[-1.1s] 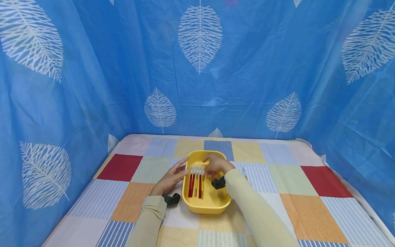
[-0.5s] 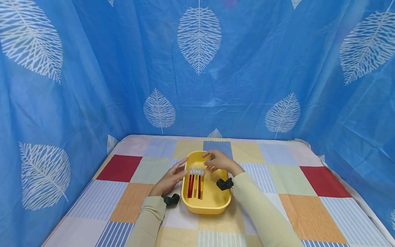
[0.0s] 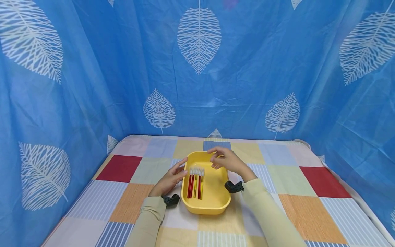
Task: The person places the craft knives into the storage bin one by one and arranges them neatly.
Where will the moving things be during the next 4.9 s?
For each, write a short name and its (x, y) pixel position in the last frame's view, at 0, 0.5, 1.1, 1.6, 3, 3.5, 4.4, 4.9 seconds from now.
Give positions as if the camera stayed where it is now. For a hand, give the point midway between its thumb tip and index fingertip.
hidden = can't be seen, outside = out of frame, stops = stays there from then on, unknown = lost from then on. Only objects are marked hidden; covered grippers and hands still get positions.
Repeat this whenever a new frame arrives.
right hand: (210, 157) (220, 156) (231, 157) (238, 161) (245, 172) (244, 172) (243, 169) (241, 166)

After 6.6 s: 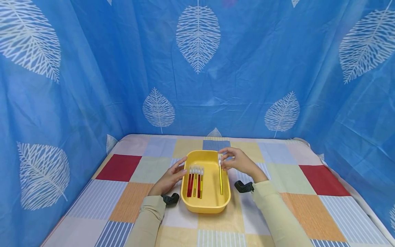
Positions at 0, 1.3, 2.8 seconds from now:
gold craft knife with clear cap: (220, 176) (207, 179) (204, 184)
right hand: (221, 158) (208, 164) (206, 167)

